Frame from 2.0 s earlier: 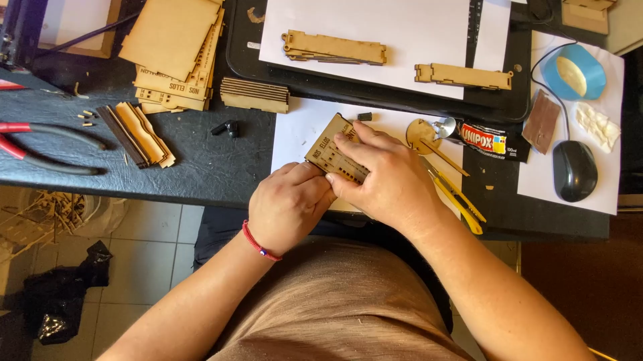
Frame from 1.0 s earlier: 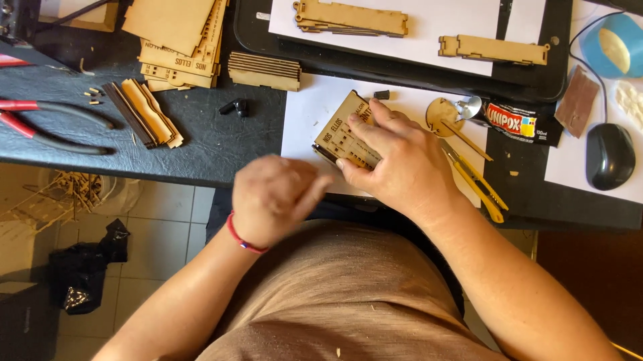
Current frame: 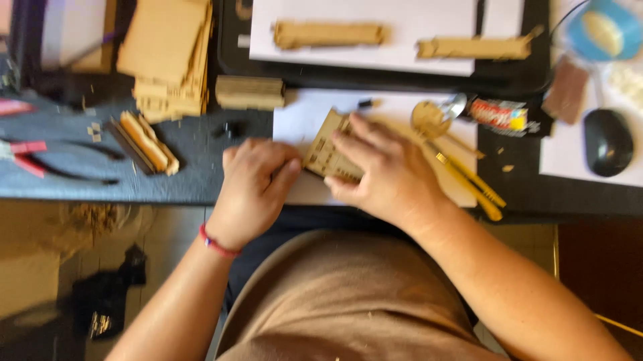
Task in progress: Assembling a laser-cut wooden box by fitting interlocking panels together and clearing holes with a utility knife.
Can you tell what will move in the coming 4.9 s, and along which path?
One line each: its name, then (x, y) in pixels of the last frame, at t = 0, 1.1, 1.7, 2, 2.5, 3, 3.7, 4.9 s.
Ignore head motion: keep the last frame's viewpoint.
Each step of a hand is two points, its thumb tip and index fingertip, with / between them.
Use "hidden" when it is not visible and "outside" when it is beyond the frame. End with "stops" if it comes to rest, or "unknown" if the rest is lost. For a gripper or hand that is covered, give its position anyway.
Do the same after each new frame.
engraved wooden lid panel: (352, 155) (359, 156) (363, 163) (367, 166) (363, 172) (421, 157) (369, 164) (368, 167)
shallow wooden box: (351, 160) (357, 161) (363, 167) (368, 167) (363, 161) (363, 161) (363, 161) (362, 168)
left hand: (295, 162)/(299, 170) (308, 167)/(303, 165) (318, 193)/(303, 185) (318, 194)/(302, 179) (315, 188)/(302, 183) (329, 218)/(316, 129) (312, 215)/(308, 109) (322, 209)/(319, 126)
right hand: (327, 186)/(330, 136) (334, 173)/(333, 130) (336, 190)/(328, 169) (386, 198)/(393, 168) (396, 212)/(407, 186) (468, 198)/(463, 161) (412, 177)/(399, 183) (404, 158)/(402, 140)

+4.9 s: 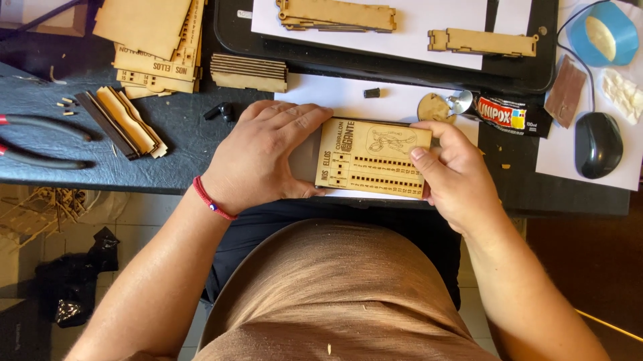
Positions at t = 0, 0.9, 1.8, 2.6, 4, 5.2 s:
engraved wooden lid panel: (374, 157) (371, 162) (367, 157) (375, 151) (371, 147) (390, 157)
shallow wooden box: (368, 157) (366, 156) (365, 151) (379, 142) (378, 136) (382, 125)
left hand: (325, 200)/(328, 111) (315, 122)/(330, 116) (303, 119)/(324, 110) (310, 136)/(346, 115) (326, 131)/(331, 74) (366, 146)/(361, 142)
right hand: (413, 150)/(410, 131) (412, 159)/(404, 128) (411, 158)/(422, 109) (359, 158)/(356, 140) (363, 138)/(354, 133) (376, 129)/(378, 133)

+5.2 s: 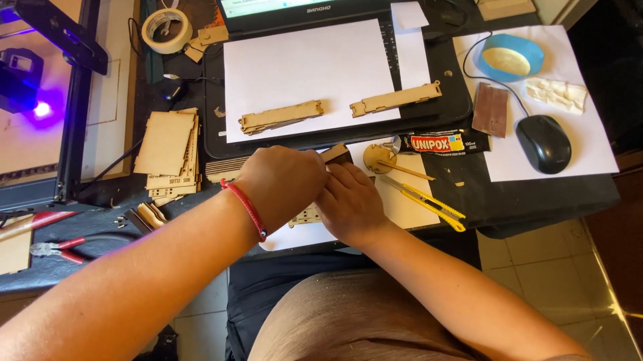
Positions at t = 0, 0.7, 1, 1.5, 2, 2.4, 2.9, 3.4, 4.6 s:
engraved wooden lid panel: (327, 201) (320, 206) (313, 206) (302, 208) (304, 205) (306, 203) (295, 202) (292, 201) (318, 200)
shallow wooden box: (321, 178) (313, 184) (308, 186) (301, 194) (303, 189) (304, 189) (299, 190) (296, 190) (314, 197)
left hand: (306, 197)/(305, 195) (288, 181)/(289, 176) (303, 180)/(298, 179) (271, 181)/(282, 195) (275, 178)/(292, 189) (245, 202)/(276, 168) (263, 189)/(271, 173) (259, 186)/(269, 173) (268, 195)/(276, 178)
right hand: (309, 184)/(311, 185) (302, 191)/(297, 189) (298, 197)/(296, 196) (282, 199)/(282, 203) (283, 194)/(282, 194) (284, 191)/(285, 195) (279, 191)/(272, 193) (276, 188)/(273, 190) (323, 239)/(287, 194)

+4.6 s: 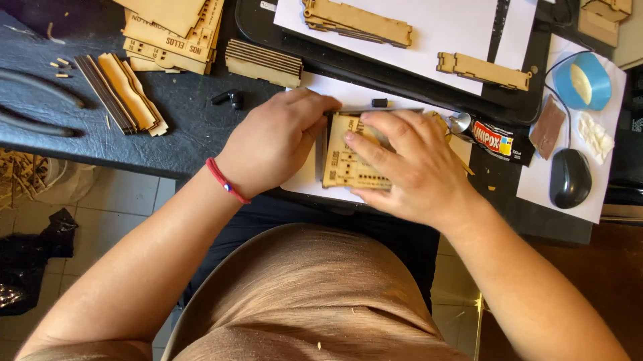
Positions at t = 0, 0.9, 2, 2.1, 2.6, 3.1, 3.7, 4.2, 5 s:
engraved wooden lid panel: (376, 153) (383, 164) (391, 150) (387, 145) (470, 222) (414, 236) (411, 227) (405, 226) (454, 273)
left hand: (320, 122)/(335, 103) (326, 130)/(332, 124) (321, 120)/(331, 111) (318, 118)/(328, 110) (316, 115)/(325, 109) (357, 139)/(317, 130) (353, 132)/(320, 135) (357, 140)/(325, 131) (310, 204)/(283, 171)
right hand: (352, 197)/(350, 132) (361, 209)/(362, 152) (436, 153)/(455, 104) (438, 149)/(458, 105) (502, 159)/(477, 172) (362, 203)/(356, 173) (374, 194)/(366, 191) (369, 194)/(362, 189) (485, 245)/(482, 229)

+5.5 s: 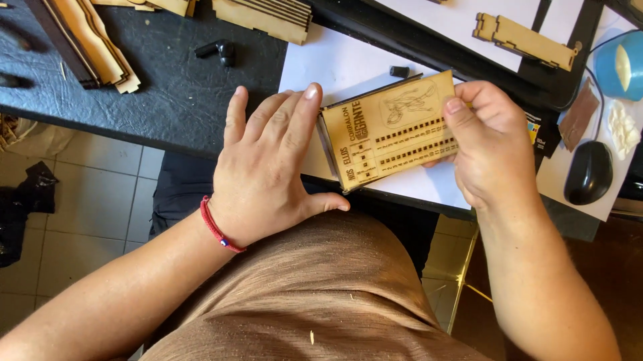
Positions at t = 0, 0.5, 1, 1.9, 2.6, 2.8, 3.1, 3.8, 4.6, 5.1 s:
left hand: (356, 211)/(313, 93) (357, 204)/(318, 92) (360, 199)/(321, 91) (361, 197)/(328, 120) (362, 201)/(342, 104) (343, 189)/(346, 111) (347, 173)/(344, 109) (353, 172)/(343, 109) (355, 189)/(340, 109) (368, 191)/(345, 112)
right hand: (452, 99)/(445, 106) (443, 102)/(439, 108) (441, 102)/(437, 105) (460, 95)/(452, 87) (361, 198)/(381, 123) (356, 206)/(364, 128) (357, 198)/(362, 120) (347, 197)/(358, 121) (354, 192)/(356, 118) (362, 207)/(347, 94)

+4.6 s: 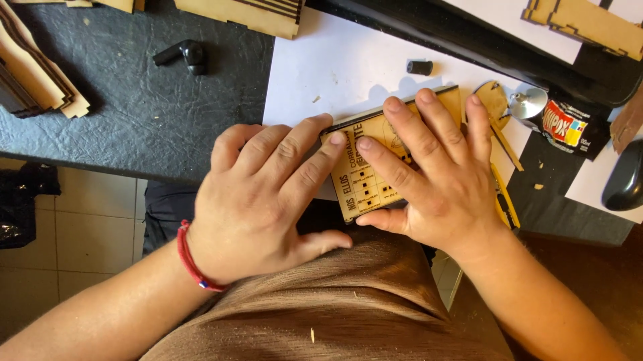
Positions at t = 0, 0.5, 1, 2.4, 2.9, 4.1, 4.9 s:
engraved wooden lid panel: (399, 153) (400, 168) (508, 319) (557, 236) (574, 288) hidden hidden
shallow wooden box: (395, 155) (398, 170) (461, 303) (478, 321) outside (398, 159) (400, 154)
left hand: (356, 249)/(339, 137) (373, 237)/(345, 143) outside/(524, 197) (367, 321)/(515, 252) outside/(501, 291) (333, 211)/(345, 108) (322, 203)/(351, 116)
right hand: (357, 228)/(361, 138) (367, 230)/(348, 113) (384, 309)/(608, 211) unknown

